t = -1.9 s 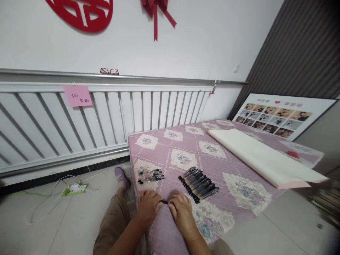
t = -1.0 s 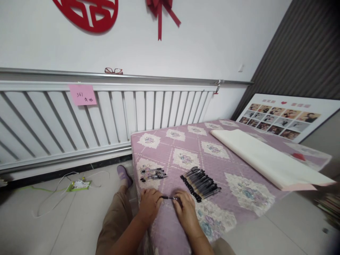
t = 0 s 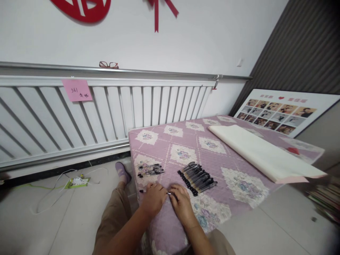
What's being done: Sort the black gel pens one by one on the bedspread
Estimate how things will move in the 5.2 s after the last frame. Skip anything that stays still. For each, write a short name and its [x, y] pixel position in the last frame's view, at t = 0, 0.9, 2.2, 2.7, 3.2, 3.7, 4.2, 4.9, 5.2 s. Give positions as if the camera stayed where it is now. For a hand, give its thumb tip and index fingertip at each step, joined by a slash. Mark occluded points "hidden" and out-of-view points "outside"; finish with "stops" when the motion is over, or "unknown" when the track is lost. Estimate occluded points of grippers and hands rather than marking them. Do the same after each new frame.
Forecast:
black gel pen: [155, 192] [151, 191] [153, 189] [152, 188] [153, 179] stops
clear pen cap with black clip: [174, 196] [179, 192] [174, 180] [157, 171] hidden hidden hidden hidden hidden
clear pen cap with black clip: hidden hidden hidden hidden hidden hidden hidden [215, 185] [216, 193]
left hand: [166, 194]/[167, 195] [157, 192]/[159, 184] [153, 190]/[156, 189] [153, 188]/[155, 187] [154, 180]/[156, 180] [153, 179]/[155, 179] [154, 179]/[156, 178] [158, 191]/[161, 193] [158, 191]/[161, 192]
right hand: [172, 194]/[168, 192] [178, 191]/[180, 182] [176, 181]/[172, 181] [158, 174]/[155, 171] [171, 187]/[168, 186] [171, 187]/[168, 187] [175, 187]/[171, 186] [202, 194]/[197, 187] [199, 195]/[195, 192]

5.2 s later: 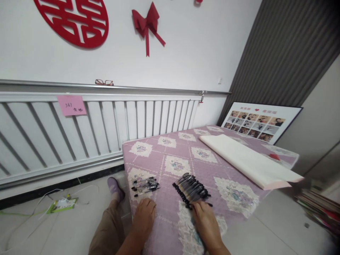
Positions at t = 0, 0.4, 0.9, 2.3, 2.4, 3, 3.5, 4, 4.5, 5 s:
black gel pen: [200, 204] [166, 214] [165, 213] [153, 213] [153, 212] [153, 213] [153, 213] [152, 213] [152, 213] [147, 208]
clear pen cap with black clip: [209, 205] [179, 210] [173, 213] hidden hidden [167, 215] [168, 216] [168, 216] [169, 217] [170, 210]
left hand: [153, 207]/[156, 207] [146, 199]/[150, 196] [164, 217]/[165, 213] [160, 215]/[162, 216] [160, 214]/[162, 216] [160, 215]/[162, 215] [159, 214]/[162, 215] [159, 214]/[162, 215] [158, 212]/[163, 213] [155, 207]/[157, 207]
right hand: [193, 208]/[189, 205] [158, 217]/[153, 208] [177, 215]/[173, 207] [165, 216]/[163, 216] [166, 217]/[163, 215] [165, 217]/[164, 210] [164, 217]/[163, 212] [166, 214]/[164, 215] [167, 216]/[164, 214] [172, 213]/[170, 202]

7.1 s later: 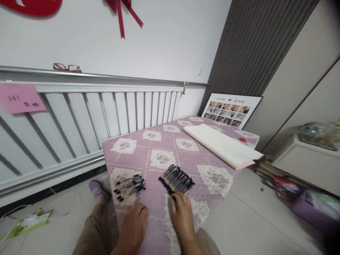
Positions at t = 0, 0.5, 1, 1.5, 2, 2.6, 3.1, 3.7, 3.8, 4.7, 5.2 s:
black gel pen: [184, 191] [183, 194] [168, 207] [156, 214] [153, 210] [145, 212] [141, 212] [137, 212] stops
clear pen cap with black clip: hidden [190, 187] [176, 198] [166, 203] [162, 200] [153, 212] [153, 211] [156, 206] [156, 207] [156, 210] [156, 212]
left hand: [143, 215]/[148, 213] [142, 212]/[145, 204] [145, 210]/[147, 198] [137, 209]/[139, 199] [135, 210]/[140, 202] [146, 212]/[149, 210] [143, 210]/[146, 211] [141, 212]/[145, 209] [142, 212]/[145, 210] stops
right hand: [173, 200]/[171, 195] [175, 202]/[174, 199] [159, 215]/[155, 213] [149, 226]/[144, 225] [150, 219]/[144, 210] [154, 213]/[148, 206] [156, 212]/[151, 207] [156, 206]/[154, 201] [155, 208]/[152, 207] [153, 210]/[151, 213] [152, 213]/[151, 207]

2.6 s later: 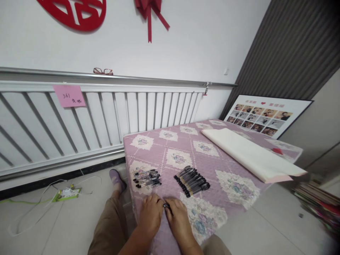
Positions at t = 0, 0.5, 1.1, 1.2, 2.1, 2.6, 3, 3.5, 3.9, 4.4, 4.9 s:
black gel pen: [161, 204] [157, 203] [154, 202] [154, 202] [154, 204] [155, 204] [155, 204] [154, 203] [152, 202] [151, 198] [150, 194]
left hand: [162, 205]/[164, 205] [159, 203]/[161, 205] [157, 204]/[160, 202] [157, 204]/[161, 203] [158, 204]/[162, 204] [159, 204]/[162, 204] [158, 204]/[162, 205] [158, 204]/[162, 204] [155, 203]/[159, 202] [153, 200]/[157, 196] [153, 195]/[156, 191]
right hand: [169, 208]/[164, 200] [170, 208]/[167, 202] [172, 202]/[170, 197] [170, 203]/[168, 202] [168, 205]/[166, 207] [168, 207]/[167, 202] [169, 207]/[167, 204] [170, 206]/[169, 206] [172, 205]/[170, 204] [171, 206]/[171, 197] [172, 208]/[167, 200]

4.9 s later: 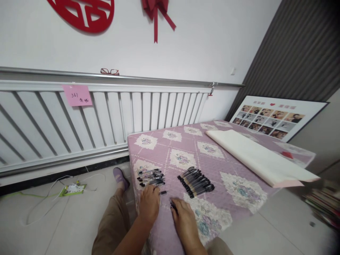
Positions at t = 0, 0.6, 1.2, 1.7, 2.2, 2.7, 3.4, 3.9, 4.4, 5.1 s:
black gel pen: [154, 193] [151, 188] [153, 187] [151, 186] [153, 185] [153, 185] hidden hidden hidden hidden
clear pen cap with black clip: [174, 205] [173, 205] [169, 200] [154, 182] [159, 180] hidden hidden hidden hidden hidden
left hand: [157, 194]/[160, 190] [153, 191]/[154, 189] [149, 190]/[147, 177] [148, 189]/[146, 175] [148, 190]/[145, 175] [148, 188]/[146, 175] [147, 184]/[146, 173] [148, 185]/[149, 173] [151, 193]/[155, 181] [151, 203]/[158, 192]
right hand: [176, 208]/[171, 200] [174, 205]/[169, 198] [170, 202]/[164, 198] [155, 184]/[150, 181] [162, 184]/[158, 178] [164, 185]/[161, 178] [166, 182]/[163, 177] [171, 202]/[167, 201] [172, 203]/[168, 204] [209, 192]/[204, 188]

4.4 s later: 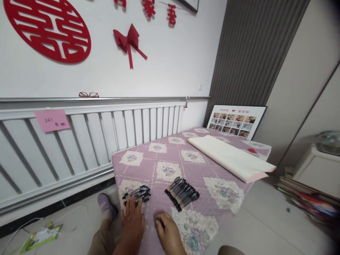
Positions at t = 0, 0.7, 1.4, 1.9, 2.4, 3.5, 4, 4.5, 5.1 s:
black gel pen: [189, 202] [188, 203] [172, 207] [149, 230] [145, 231] stops
left hand: [137, 215]/[141, 200] [139, 227]/[146, 212] [142, 230]/[146, 210] [147, 238]/[151, 224] [149, 229]/[149, 228] [151, 228]/[152, 225] stops
right hand: [159, 221]/[154, 223] [193, 200]/[189, 196] [180, 207]/[177, 207] [154, 226]/[153, 226] [162, 213]/[159, 213] [156, 223]/[157, 223] stops

